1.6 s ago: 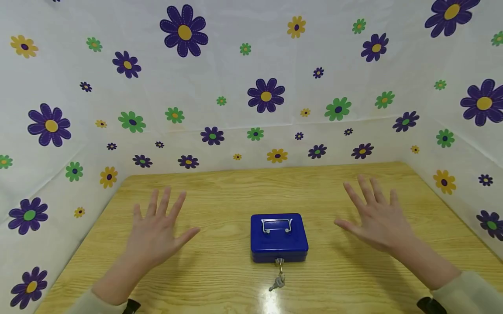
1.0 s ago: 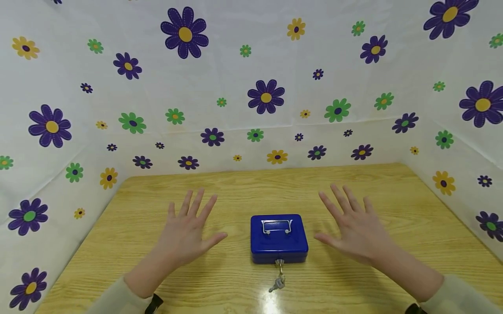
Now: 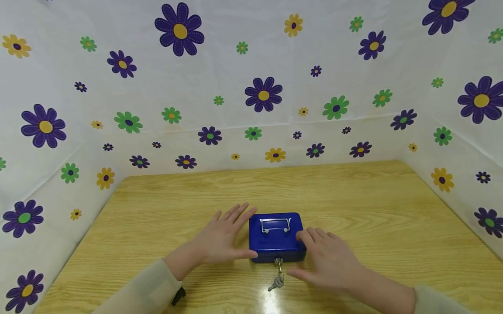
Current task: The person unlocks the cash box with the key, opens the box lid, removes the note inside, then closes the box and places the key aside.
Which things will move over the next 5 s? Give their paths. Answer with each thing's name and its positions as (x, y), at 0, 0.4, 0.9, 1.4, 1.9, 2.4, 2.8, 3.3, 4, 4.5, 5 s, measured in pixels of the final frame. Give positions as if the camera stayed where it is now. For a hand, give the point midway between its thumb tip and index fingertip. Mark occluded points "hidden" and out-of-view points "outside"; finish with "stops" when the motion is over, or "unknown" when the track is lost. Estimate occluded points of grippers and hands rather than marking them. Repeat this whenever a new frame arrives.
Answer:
right hand: (292, 252) (291, 262) (284, 272) (281, 269) (281, 270) (279, 272) (285, 269) (303, 240) (290, 229) (289, 232) (290, 225)

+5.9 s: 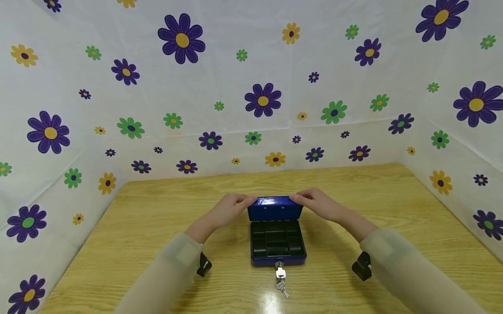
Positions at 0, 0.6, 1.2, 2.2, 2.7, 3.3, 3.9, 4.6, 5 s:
black plastic coin tray: (277, 239) (277, 239) (277, 239) (277, 239) (277, 239) (277, 239) (277, 239) (305, 231) (327, 224)
left hand: (257, 202) (256, 193) (251, 187) (254, 234) (257, 236) stops
right hand: (291, 198) (290, 192) (295, 189) (286, 229) (276, 236) (275, 242) (276, 241) (303, 234) (325, 227)

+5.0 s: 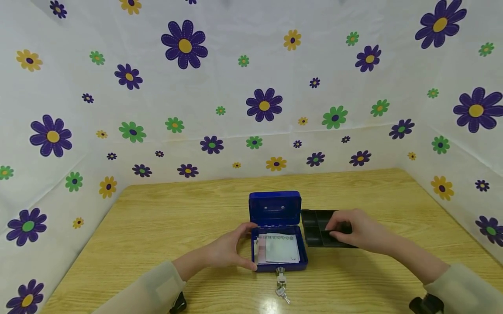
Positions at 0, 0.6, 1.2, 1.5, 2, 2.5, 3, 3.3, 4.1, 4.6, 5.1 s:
black plastic coin tray: (329, 229) (327, 201) (318, 197) stops
right hand: (327, 232) (325, 204) (316, 198) (314, 197) (316, 194) (322, 202) (302, 224) (288, 236) (273, 245) stops

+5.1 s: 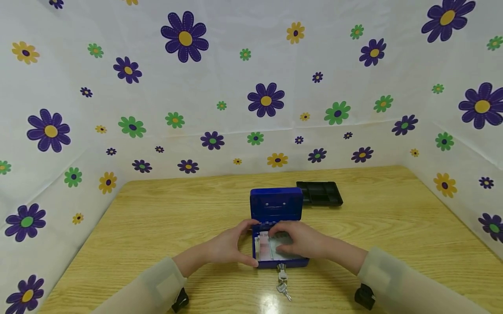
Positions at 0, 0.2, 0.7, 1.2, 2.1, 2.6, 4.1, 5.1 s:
pale green folded banknote: (285, 244) (286, 245) (288, 246) (288, 246) (306, 224) (342, 218) (344, 225) (347, 230)
right hand: (273, 241) (273, 238) (274, 234) (276, 237) (295, 208) (329, 201) (329, 215) (321, 214)

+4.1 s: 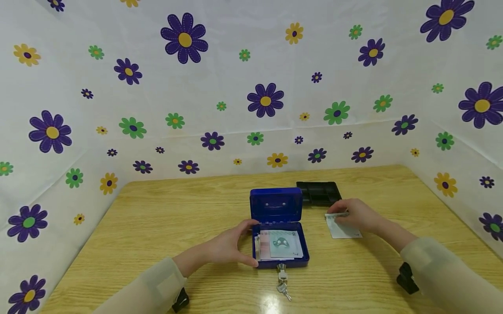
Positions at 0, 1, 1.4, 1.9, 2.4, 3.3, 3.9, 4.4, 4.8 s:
teal patterned folded banknote: (286, 244) (286, 244) (286, 244) (286, 245) (286, 247) (287, 246) (288, 239) (295, 222) (329, 219)
right hand: (329, 215) (320, 214) (288, 232) (276, 236) (276, 239) (276, 236) (278, 225) (287, 207) (318, 202)

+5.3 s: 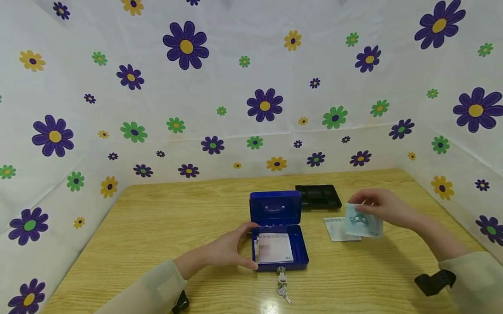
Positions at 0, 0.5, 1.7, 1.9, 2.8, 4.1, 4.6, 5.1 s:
teal patterned folded banknote: (364, 221) (379, 226) (374, 229) stops
right hand: (350, 205) (361, 211) (349, 208) (334, 205) (281, 233) (275, 245) stops

